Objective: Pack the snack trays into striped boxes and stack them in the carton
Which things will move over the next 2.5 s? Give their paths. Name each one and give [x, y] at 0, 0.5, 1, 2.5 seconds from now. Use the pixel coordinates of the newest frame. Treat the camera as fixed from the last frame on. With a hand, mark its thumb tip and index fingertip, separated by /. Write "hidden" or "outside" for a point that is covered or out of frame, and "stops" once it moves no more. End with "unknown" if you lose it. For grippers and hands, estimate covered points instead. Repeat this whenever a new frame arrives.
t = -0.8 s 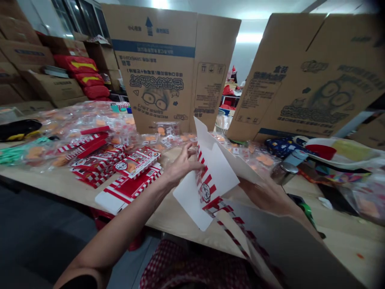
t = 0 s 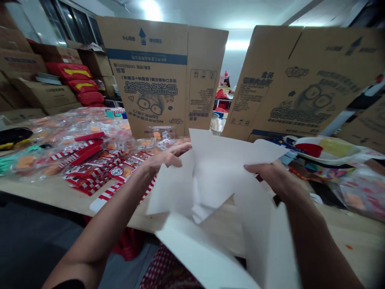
red and white striped cardboard box: [220, 205] [202, 220] [197, 230] [206, 216]
left hand: [184, 165]/[198, 151] [175, 181]/[195, 174] [182, 181]/[185, 182] [194, 201]/[185, 166]

